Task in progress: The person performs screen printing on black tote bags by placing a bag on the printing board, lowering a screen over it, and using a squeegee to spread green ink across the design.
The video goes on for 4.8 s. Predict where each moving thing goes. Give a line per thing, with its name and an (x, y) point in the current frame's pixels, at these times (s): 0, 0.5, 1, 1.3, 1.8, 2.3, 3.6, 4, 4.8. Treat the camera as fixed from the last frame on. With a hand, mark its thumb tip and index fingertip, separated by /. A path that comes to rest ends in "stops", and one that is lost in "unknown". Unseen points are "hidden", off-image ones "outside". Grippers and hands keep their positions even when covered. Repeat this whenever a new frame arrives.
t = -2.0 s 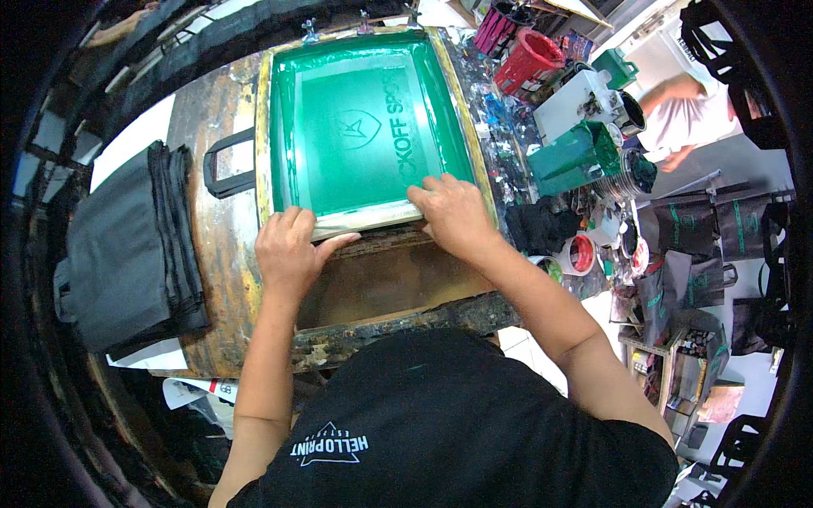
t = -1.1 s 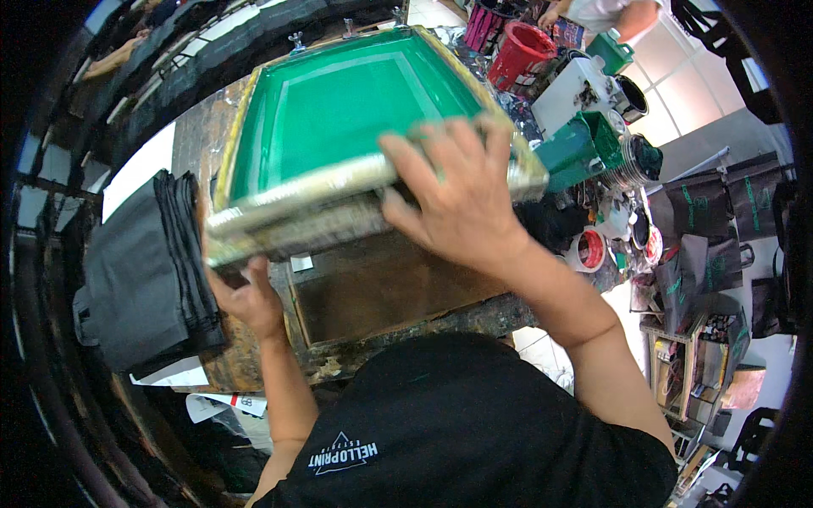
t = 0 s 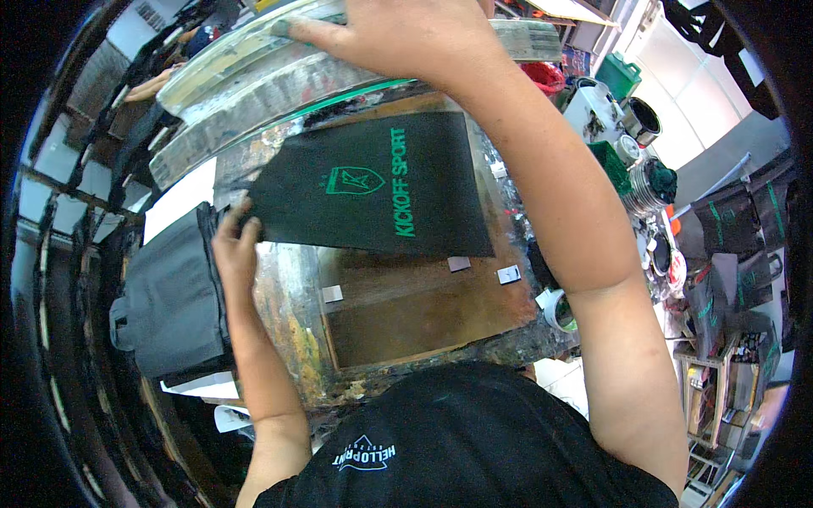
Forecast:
wooden screen frame with green mesh: (318, 91) (319, 95) (316, 103) (303, 101) (338, 80) (299, 91) (310, 89) stops
wooden squeegee: (280, 38) (266, 49) (274, 52) (264, 54) (286, 29) (272, 28) (271, 39) (258, 39) (261, 39)
black tote bag: (375, 184) (228, 230) (187, 190) (187, 190) hidden hidden hidden hidden hidden
black tote bag: (171, 295) (171, 295) (171, 295) (171, 295) (198, 229) hidden (331, 193) (343, 203) (336, 193)
left hand: (252, 224)/(246, 205) (131, 264)/(127, 249) (199, 315)/(181, 308) (209, 332)/(190, 320) (212, 333)/(193, 324) (304, 193)/(283, 183) (370, 189)/(348, 193) (388, 229)/(371, 201) (377, 235)/(368, 213)
right hand: (289, 22)/(352, 8) (300, 23)/(376, 15) (325, 35)/(373, 1) (296, 48)/(349, 12) (303, 40)/(349, 3) (270, 40)/(313, 8) (272, 46)/(310, 17) (276, 46)/(315, 15) (279, 40)/(322, 13)

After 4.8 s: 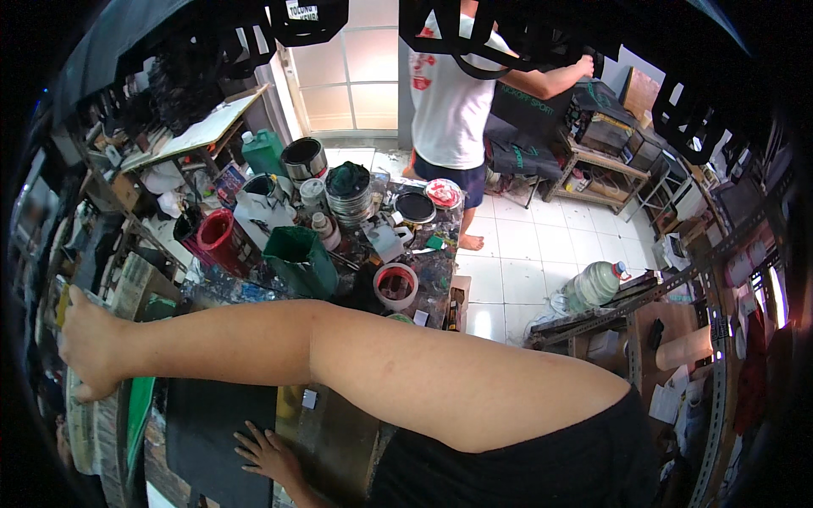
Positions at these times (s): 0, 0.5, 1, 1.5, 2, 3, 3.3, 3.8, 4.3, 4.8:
wooden screen frame with green mesh: (131, 396) (132, 391) (133, 390) (124, 396) (123, 409) (181, 426) (218, 411) (227, 406) (239, 400) (233, 404)
wooden squeegee: (83, 400) (83, 395) (83, 394) (78, 396) (85, 413) (189, 438) (234, 425) (266, 433) (181, 371) (162, 360)
black tote bag: (218, 434) (218, 431) (222, 424) (226, 417) (239, 400) (211, 494) stops
right hand: (88, 394)/(87, 351) (87, 392)/(84, 351) (88, 391)/(84, 346) (86, 382)/(83, 342) (65, 385)/(74, 334) (206, 415)/(180, 390) (259, 391)/(225, 386) (290, 403)/(255, 398) (201, 350)/(173, 341) (178, 338)/(155, 330)

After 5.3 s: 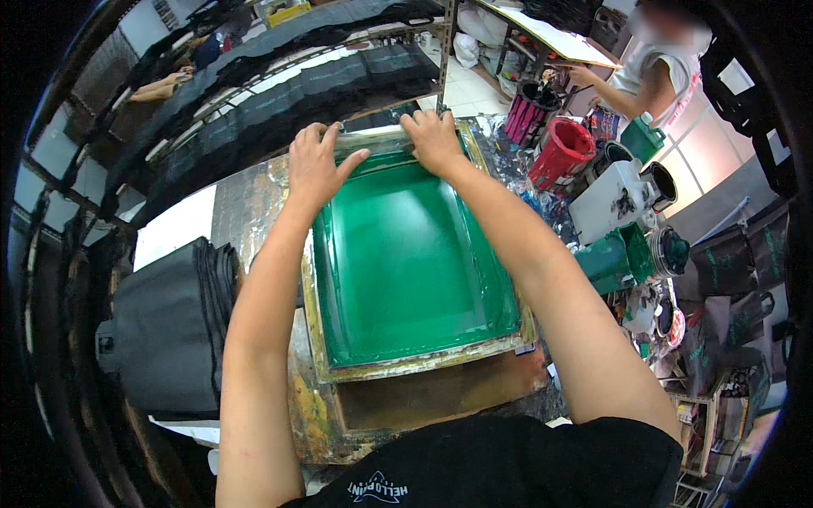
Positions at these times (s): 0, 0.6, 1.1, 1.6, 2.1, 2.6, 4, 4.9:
wooden screen frame with green mesh: (409, 254) (409, 254) (409, 254) (409, 254) (409, 245) (426, 254) (351, 141) (364, 141)
wooden squeegee: (377, 144) (380, 166) (394, 262) (410, 330) (407, 336) (406, 342) (339, 76) (317, 86)
black tote bag: (270, 277) (270, 277) (270, 277) (270, 277) (270, 277) (270, 277) (390, 250) (157, 284)
left hand: (363, 155)/(334, 129) (370, 176)/(337, 170) (387, 275)/(349, 270) (400, 344)/(363, 341) (353, 369)/(311, 355) (329, 356)/(284, 339) (220, 261)/(208, 230) (212, 383)/(186, 369)
right hand: (414, 140)/(402, 121) (417, 160)/(409, 150) (442, 254)/(434, 246) (459, 326)/(449, 311) (434, 348)/(441, 320) (423, 352)/(444, 319) (351, 81)/(417, 51) (365, 70)/(428, 47)

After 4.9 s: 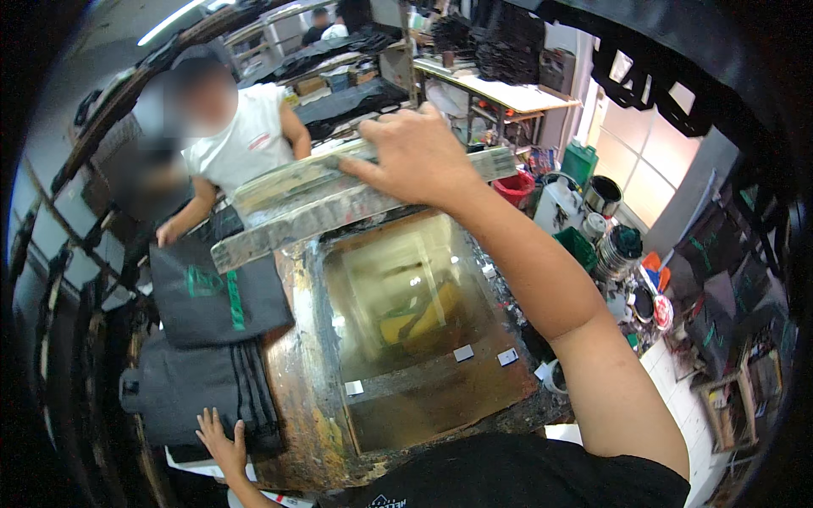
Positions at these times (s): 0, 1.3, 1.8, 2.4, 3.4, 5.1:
wooden screen frame with green mesh: (349, 210) (337, 214) (335, 218) (345, 214) (373, 279) (386, 294)
wooden squeegee: (318, 175) (318, 180) (315, 184) (311, 185) (377, 299) (372, 221)
black tote bag: (191, 385) (178, 364) (341, 311) (394, 296) (291, 324) (291, 324)
left hand: (235, 423)/(210, 410) (196, 371)/(197, 378) (420, 372)/(393, 342) (476, 379)/(452, 334) (327, 356)/(297, 336) (378, 412)/(329, 388)
right hand: (341, 164)/(376, 144) (342, 167)/(370, 145) (343, 170)/(374, 144) (323, 156)/(371, 145) (401, 301)/(419, 265) (400, 223)/(383, 195)

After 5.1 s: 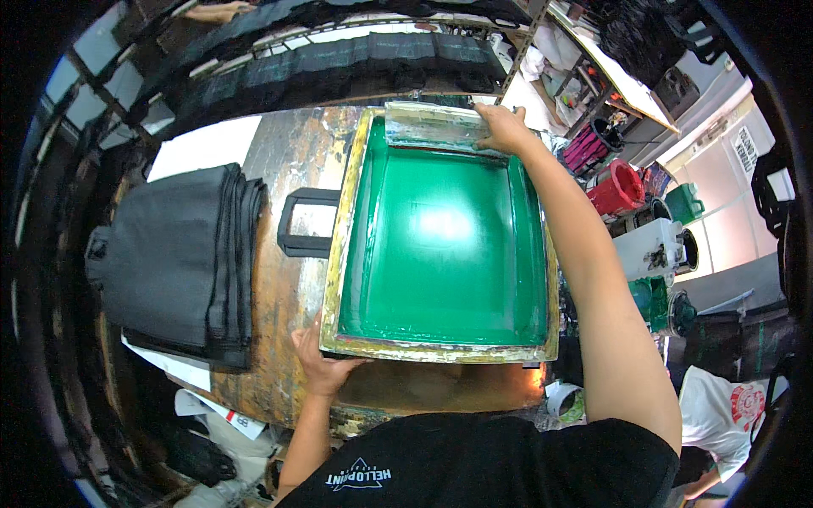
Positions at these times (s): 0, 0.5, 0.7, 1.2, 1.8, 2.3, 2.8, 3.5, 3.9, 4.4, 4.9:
wooden screen frame with green mesh: (442, 231) (447, 237) (459, 242) (459, 242) (459, 242) (459, 242) (459, 242) (448, 228) (482, 210) (472, 161) (474, 148)
wooden squeegee: (447, 130) (438, 123) (437, 119) (440, 124) (439, 149) (437, 254) (434, 316) (434, 324) (461, 249) (484, 91) (477, 82)
black tote bag: (305, 222) (305, 222) (305, 222) (305, 222) (305, 222) (305, 222) (305, 222) (305, 222) (305, 222) (305, 222) (446, 236)
left hand: (372, 358)/(326, 313) (365, 350)/(323, 308) (363, 314)/(320, 256) (433, 122)/(407, 102) (430, 152)/(396, 140) (427, 264)/(388, 250) (426, 331)/(390, 309) (354, 339)/(321, 307) (330, 286)/(270, 240) (347, 293)/(303, 263) (343, 282)/(327, 244)
right hand: (479, 147)/(474, 108) (480, 140)/(477, 108) (481, 133)/(475, 104) (478, 128)/(471, 111) (476, 162)/(475, 142) (484, 259)/(481, 249) (483, 327)/(479, 310) (475, 338)/(473, 317) (499, 278)/(540, 234) (537, 112)/(583, 105) (542, 95)/(581, 89)

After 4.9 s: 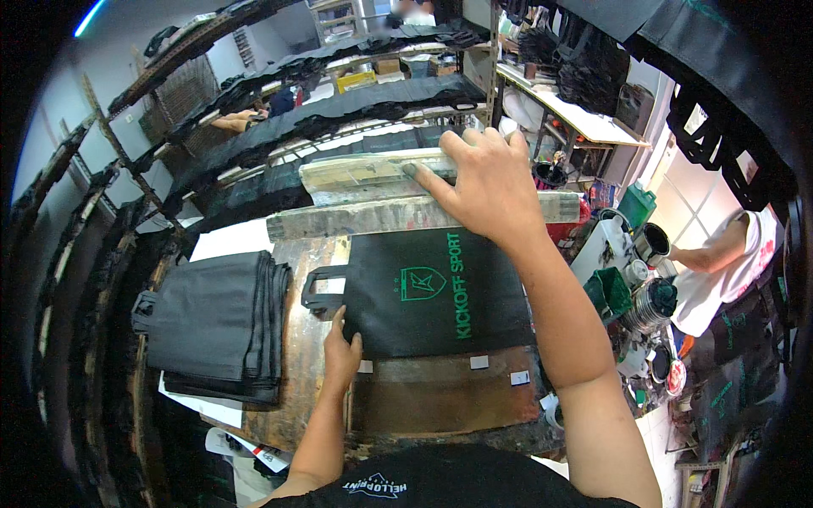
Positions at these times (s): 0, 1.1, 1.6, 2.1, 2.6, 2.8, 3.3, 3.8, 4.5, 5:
wooden screen frame with green mesh: (413, 213) (413, 209) (405, 206) (420, 195) (409, 197) (407, 199) (400, 198) (401, 198) (406, 200) (423, 281)
wooden squeegee: (387, 174) (393, 168) (394, 162) (400, 160) (397, 157) (389, 160) (388, 159) (381, 174) (388, 177) (419, 318)
black tote bag: (432, 292) (255, 262) (254, 269) (254, 269) hidden hidden hidden hidden hidden hidden
black tote bag: (206, 320) (206, 320) (206, 320) (206, 320) (212, 319) (208, 316) (289, 312) (424, 284) (433, 296) (433, 296)
left hand: (354, 335)/(340, 306) (202, 284)/(176, 284) (238, 378)/(214, 358) (245, 365)/(220, 349) (227, 357)/(217, 349) (216, 347)/(213, 348) (346, 327)/(339, 332) (494, 363)/(481, 319) (457, 336)/(432, 304) (371, 375)/(341, 348)
right hand: (420, 169)/(453, 154) (433, 167)/(461, 149) (437, 165)/(462, 142) (449, 158)/(470, 140) (444, 158)/(468, 134) (432, 160)/(459, 140) (427, 161)/(455, 135) (412, 147)/(449, 137) (413, 162)/(456, 154) (467, 325)/(459, 295)

